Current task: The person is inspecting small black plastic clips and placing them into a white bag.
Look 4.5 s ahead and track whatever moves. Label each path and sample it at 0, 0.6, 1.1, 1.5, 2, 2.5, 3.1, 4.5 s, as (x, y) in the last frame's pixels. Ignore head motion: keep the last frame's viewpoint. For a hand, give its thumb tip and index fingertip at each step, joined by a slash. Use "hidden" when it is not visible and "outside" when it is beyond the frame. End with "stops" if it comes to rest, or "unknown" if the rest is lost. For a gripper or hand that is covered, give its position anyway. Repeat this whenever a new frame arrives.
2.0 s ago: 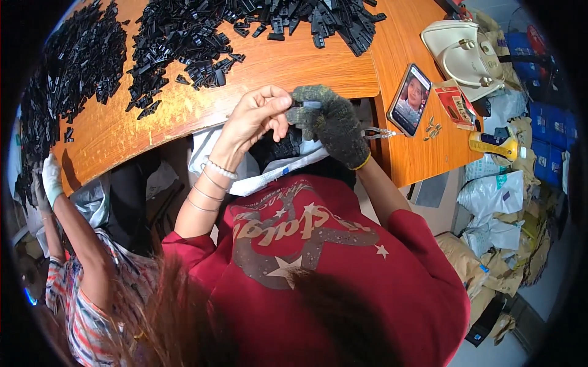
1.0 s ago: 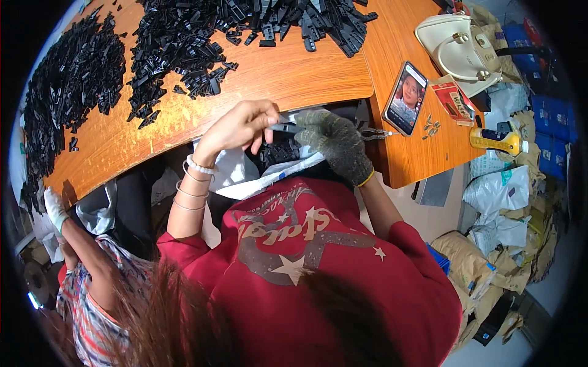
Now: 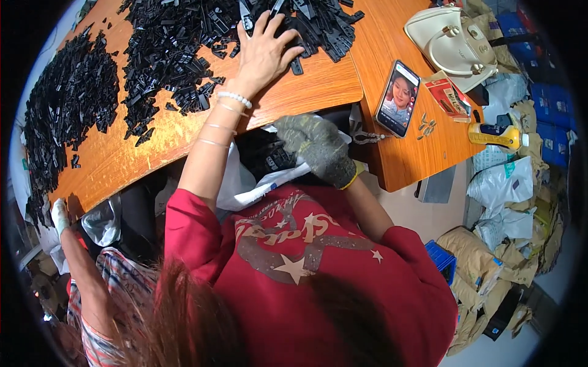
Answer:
long black plastic clip: hidden hidden (288, 83) (293, 96) (305, 88) (297, 88) (295, 95) (286, 97)
small black plastic insert: hidden hidden hidden hidden hidden (260, 78) (272, 98) (274, 99)
left hand: (300, 47)/(294, 31) (289, 89)/(297, 78) (282, 89)/(275, 77) (285, 109)/(286, 100) (257, 65)/(250, 58) (262, 81)/(252, 76) (273, 100)/(268, 93) (274, 104)/(272, 94)
right hand: (288, 142)/(277, 126) (297, 123)/(294, 106) (305, 108)/(308, 88) (301, 119)/(295, 104) (303, 111)/(301, 92) (300, 123)/(294, 101) (306, 112)/(293, 103) (284, 106)/(290, 94)

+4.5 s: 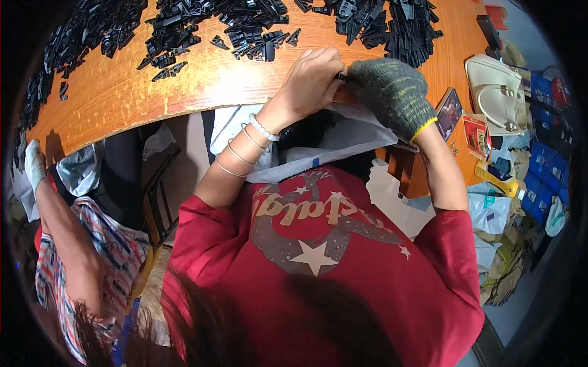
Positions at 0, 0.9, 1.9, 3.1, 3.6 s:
long black plastic clip: (354, 80) (376, 96) hidden hidden hidden
small black plastic insert: (341, 77) (351, 89) hidden hidden hidden
left hand: (338, 81)/(341, 71) (348, 77)/(351, 81) (387, 60)/(368, 55) (336, 53)/(324, 48) (314, 34)/(301, 26)
right hand: (349, 89)/(357, 78) (382, 104)/(379, 87) (355, 135)/(344, 125) (347, 93)/(361, 68) (349, 93)/(359, 70)

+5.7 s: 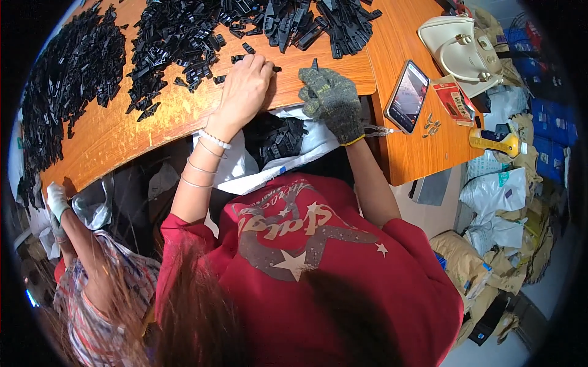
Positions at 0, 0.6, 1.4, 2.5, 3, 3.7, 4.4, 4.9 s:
long black plastic clip: (315, 66) (316, 77) (316, 79) (316, 74) (324, 85) (301, 124) hidden hidden
small black plastic insert: (276, 69) (281, 75) (293, 79) (290, 78) (305, 86) hidden hidden hidden
long black plastic clip: (310, 37) (310, 37) (310, 37) (310, 37) (310, 37) (311, 37) (308, 85) (315, 70)
small black plastic insert: hidden hidden hidden hidden (239, 89) (239, 89) (239, 89) (258, 86)
left hand: (269, 78)/(268, 68) (276, 80)/(275, 70) (283, 79)/(283, 71) (284, 80)/(284, 70) (295, 77)/(310, 77) (309, 49)/(300, 44) (295, 104)/(285, 96) (255, 83)/(245, 82)
right hand: (302, 95)/(299, 76) (304, 96)/(302, 74) (320, 96)/(306, 87) (317, 86)/(312, 72) (333, 100)/(322, 86) (319, 125)/(307, 115) (312, 117)/(298, 105) (310, 91)/(298, 82)

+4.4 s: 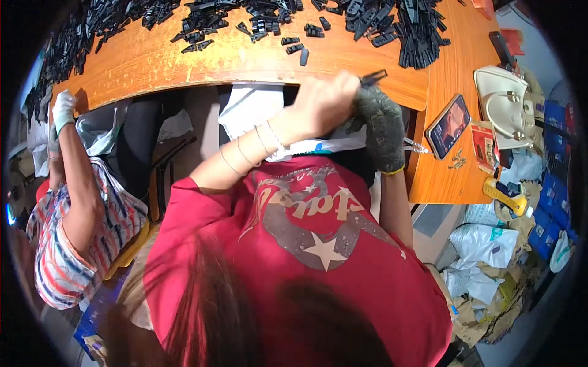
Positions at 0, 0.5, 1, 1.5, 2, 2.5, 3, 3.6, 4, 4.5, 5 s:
long black plastic clip: (372, 79) (387, 68) (391, 67) (376, 76) (366, 74) (369, 77) (373, 80) (385, 97) hidden hidden hidden
small black plastic insert: (304, 57) (323, 61) (340, 65) (346, 72) (347, 72) (349, 71) (352, 75) (370, 94) hidden hidden hidden
long black plastic clip: (384, 39) (384, 39) (384, 39) (384, 39) (384, 39) (384, 39) (384, 39) (384, 39) (384, 39) (385, 39) (381, 53)
left hand: (351, 92)/(345, 81) (320, 57)/(311, 52) (330, 68)/(329, 60) (334, 73)/(337, 63) (336, 74)/(340, 64) (342, 79)/(343, 69) (348, 77)/(349, 67) (369, 89)/(364, 88) (353, 53)/(343, 58) (372, 49)/(364, 47) (354, 56)/(347, 51)
right hand: (364, 110)/(354, 94) (374, 86)/(364, 73) (387, 93)/(388, 80) (375, 94)/(365, 82) (363, 83)/(369, 70) (347, 85)/(365, 73) (370, 95)/(368, 78) (385, 103)/(377, 90) (368, 124)/(360, 111) (373, 113)/(366, 108) (382, 69)/(379, 57)

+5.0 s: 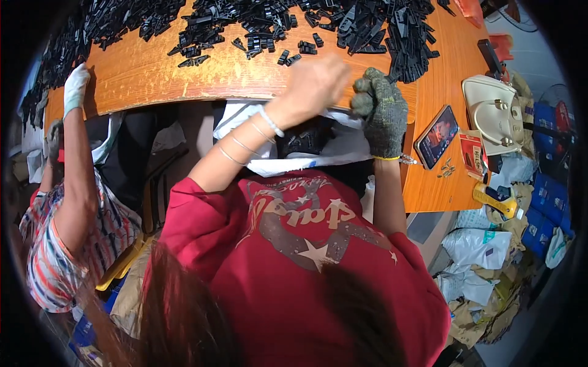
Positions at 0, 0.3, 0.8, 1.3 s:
long black plastic clip: (371, 69) (369, 79) (361, 90) hidden
small black plastic insert: (308, 50) (322, 58) (346, 87) (341, 84)
left hand: (345, 73)/(339, 68) (316, 60)/(315, 52) (338, 85)/(339, 79) (341, 87)/(339, 79)
right hand: (372, 85)/(369, 73) (369, 96)/(368, 83) (365, 103)/(359, 92) (354, 93)/(356, 89)

